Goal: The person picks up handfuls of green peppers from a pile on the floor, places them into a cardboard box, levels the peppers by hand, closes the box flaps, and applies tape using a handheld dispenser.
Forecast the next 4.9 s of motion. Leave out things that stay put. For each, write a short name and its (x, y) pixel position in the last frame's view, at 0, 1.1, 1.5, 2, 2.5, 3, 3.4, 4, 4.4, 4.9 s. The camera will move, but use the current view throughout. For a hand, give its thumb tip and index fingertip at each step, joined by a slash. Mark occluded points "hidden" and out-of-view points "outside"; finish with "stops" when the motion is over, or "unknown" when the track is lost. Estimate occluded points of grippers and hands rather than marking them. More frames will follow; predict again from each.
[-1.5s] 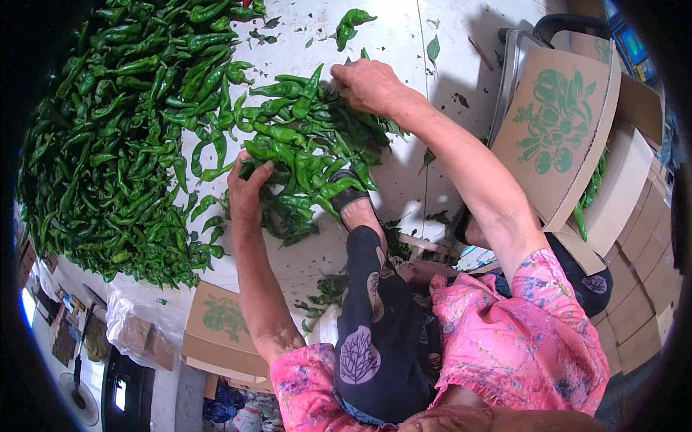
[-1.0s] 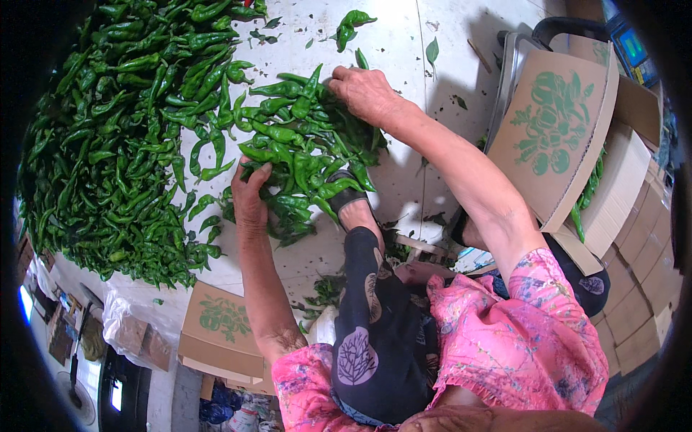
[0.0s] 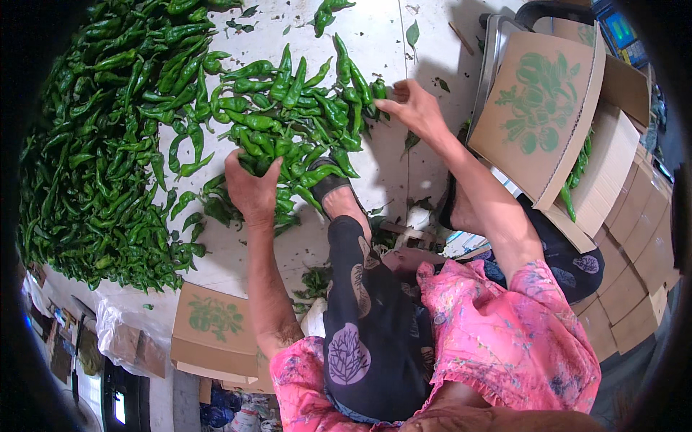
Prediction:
bunch of green peppers: (308, 127) (322, 144) (296, 151) (619, 172) (586, 151) stops
bunch of green peppers: hidden (275, 81) (275, 81) (275, 81) (275, 81) (275, 81) (280, 87) (278, 101) (287, 103) (281, 80)
left hand: (279, 162)/(241, 149) (323, 160)/(283, 119) (302, 177)/(266, 128) unknown
right hand: (376, 109)/(397, 91) (319, 125)/(325, 109) (309, 149)/(298, 120) (666, 279)/(651, 168) (603, 240)/(613, 210) (404, 149)/(404, 132) (355, 40)/(340, 4) (353, 32)/(351, 12) (374, 95)/(339, 76) (346, 58)/(355, 40)

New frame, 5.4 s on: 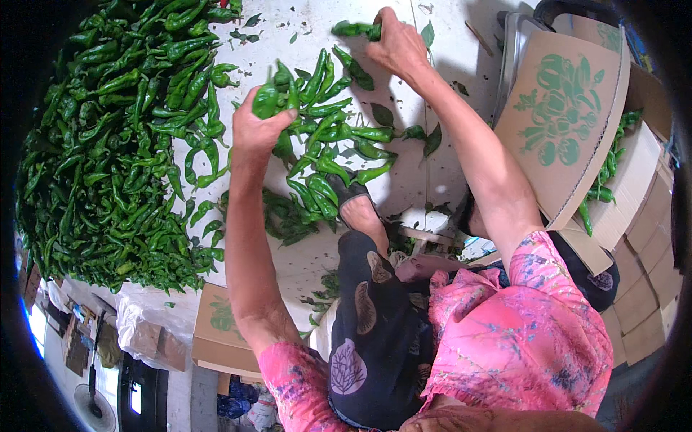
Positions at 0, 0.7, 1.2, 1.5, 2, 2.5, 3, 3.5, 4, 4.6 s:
bunch of green peppers: (287, 95) (320, 83) (313, 108) (444, 112) (614, 155) stops
left hand: (295, 107)/(285, 89) (308, 100)/(293, 84) (321, 113)/(318, 91) (586, 232)/(559, 89) (276, 108)/(264, 80) (298, 94)/(285, 80) (276, 207)/(271, 201) (315, 243)/(294, 230) (332, 204)/(310, 186) (291, 141)/(293, 128)
right hand: (372, 44)/(384, 26) (357, 77)/(368, 63) (338, 109)/(341, 72) (592, 251)/(643, 181) (482, 279)/(486, 260) (430, 193)/(430, 177) (432, 149)/(434, 130) (419, 150)/(417, 136) (385, 179)/(375, 166) (406, 144)/(398, 127)

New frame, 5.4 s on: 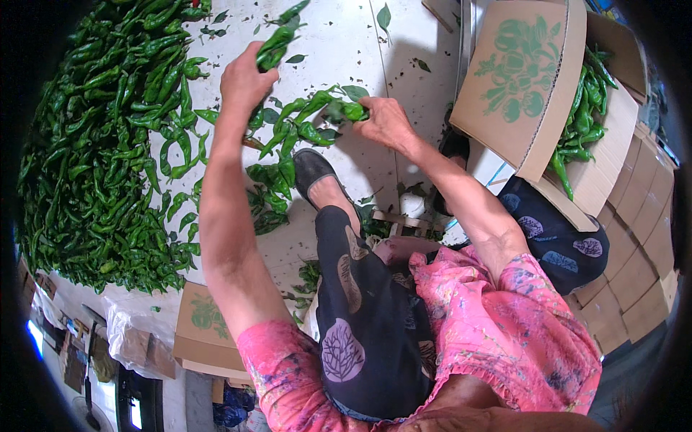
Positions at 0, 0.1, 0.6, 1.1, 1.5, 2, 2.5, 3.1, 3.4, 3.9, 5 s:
bunch of green peppers: (303, 92) (304, 97) (315, 110) (577, 60) (585, 127) (585, 127) (585, 127) (585, 127) (585, 127) hidden hidden
small handful of green peppers: (272, 178) (272, 178) (272, 178) (272, 178) (272, 178) (272, 178) (268, 171) (270, 152) (252, 152) (561, 114) (561, 114)
small handful of green peppers: hidden hidden hidden hidden hidden hidden (223, 100) (223, 100) (223, 100) hidden (204, 113)
left hand: (272, 71)/(268, 46) (281, 85)/(275, 62) (311, 116)/(302, 91) (628, 193)/(616, 75) (398, 86)/(351, 7) (295, 240)/(292, 230) (285, 190)/(244, 182) (295, 166)/(275, 153) (282, 174)/(247, 161) (373, 130)/(329, 64) (218, 110)/(197, 121)
right hand: (359, 125)/(358, 108) (357, 127)/(356, 106) (328, 117)/(317, 105) (631, 190)/(623, 116) (556, 283)/(570, 265) (472, 265)/(471, 248) (458, 254)/(455, 246) (447, 279)/(446, 272) (459, 283)/(457, 275) (469, 277)/(465, 264) (470, 262)/(462, 252)

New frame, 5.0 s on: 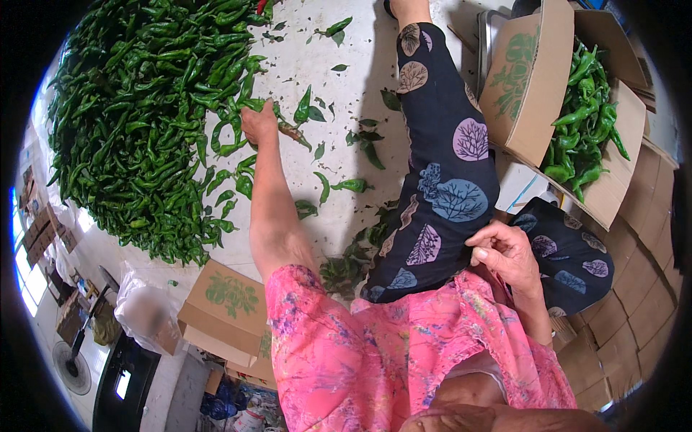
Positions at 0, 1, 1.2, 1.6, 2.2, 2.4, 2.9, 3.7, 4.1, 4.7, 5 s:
small handful of green peppers: (257, 107) (565, 146) (576, 154) (576, 154) (576, 154) (576, 154) (576, 154) (576, 154) hidden hidden hidden
small handful of green peppers: (244, 178) (244, 178) (244, 178) (244, 178) (253, 171) (249, 181) (262, 149) (479, 54) (566, 153) stops
clump of pepper leaves: (367, 143) (367, 143) (367, 143) (367, 143) (367, 143) (367, 143) (367, 143) (367, 143) (367, 143) (367, 143) (354, 208)
left hand: (271, 104)/(251, 111) (585, 156)/(576, 91) (512, 89)/(483, 42) (324, 169)/(306, 165) (262, 184)/(253, 180) (245, 184)/(224, 185) (266, 162)/(252, 149) (581, 136)/(541, 32) (368, 19)/outside (345, 75)/(331, 66) (356, 197)/(354, 184)
right hand: (477, 251)/(470, 242) (457, 222)/(450, 220) (464, 223)/(456, 220) (458, 217)/(450, 213) (469, 215)/(465, 214) (468, 217)/(463, 211) (470, 215)/(467, 203) (457, 214)/(456, 215) (465, 216)/(460, 213) (467, 221)/(465, 213) (466, 221)/(463, 212)

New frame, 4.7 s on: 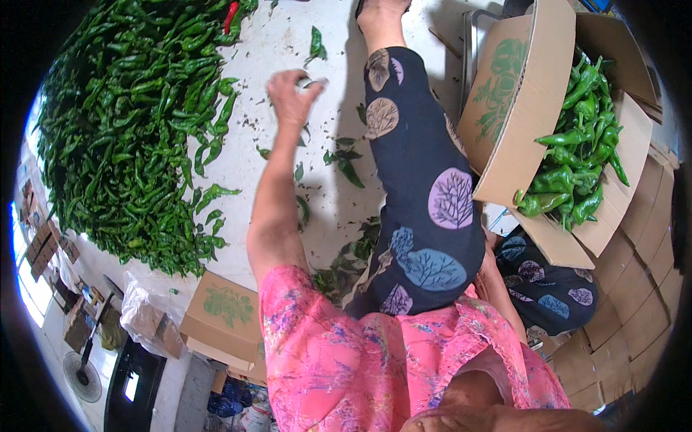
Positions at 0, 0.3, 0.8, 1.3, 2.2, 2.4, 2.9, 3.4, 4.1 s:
clump of pepper leaves: (344, 160) (337, 227) (344, 236) (343, 245) hidden hidden hidden hidden hidden
few thin green peppers: (287, 217) (287, 217) (287, 217) (287, 217) (299, 184) (301, 151) (565, 185) stops
left hand: (326, 86)/(310, 77) (342, 211)/(339, 198) (335, 214)/(344, 210) (350, 242)/(339, 226) (308, 195)/(300, 188) (322, 146)/(308, 122) (653, 132)/(631, 75) (348, 140)/(335, 117) (405, 195)/(407, 171)
right hand: (455, 233)/(453, 224) (454, 234)/(452, 224) (465, 239)/(461, 230) (468, 241)/(464, 232) (431, 241)/(430, 236) (415, 254)/(417, 249) (388, 265)/(389, 261) (377, 236)/(377, 233) (575, 330)/(577, 309)

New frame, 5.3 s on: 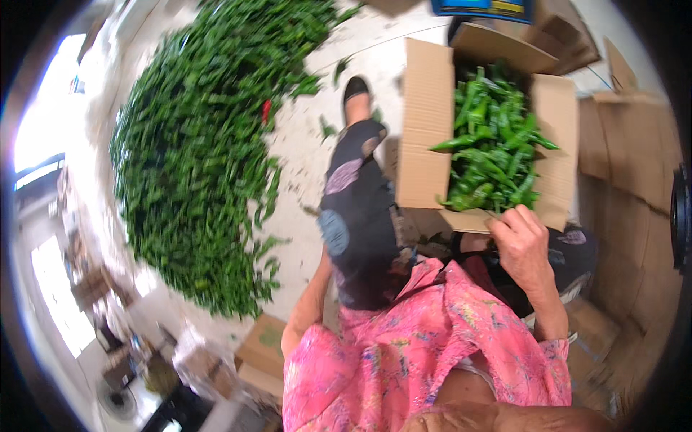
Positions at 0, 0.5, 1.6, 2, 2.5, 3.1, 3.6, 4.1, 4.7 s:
bunch of green peppers: hidden (243, 178) (252, 169) (250, 168) (269, 151) (286, 157) (271, 171) (427, 81) (523, 139)
left hand: (344, 240)/(340, 231) (210, 210)/(192, 207) (270, 179)/(255, 164) (265, 179)/(250, 160) (270, 149)/(271, 132) (296, 178)/(290, 147) (286, 177)/(263, 155) (492, 159)/(444, 32) (441, 97)/(433, 78)
right hand: (499, 235)/(498, 228) (485, 230)/(479, 219) (463, 228)/(458, 217) (468, 230)/(461, 220) (461, 238)/(458, 221) (461, 239)/(457, 221) (451, 238)/(455, 231) (461, 239)/(460, 223) (549, 176)/(560, 151)

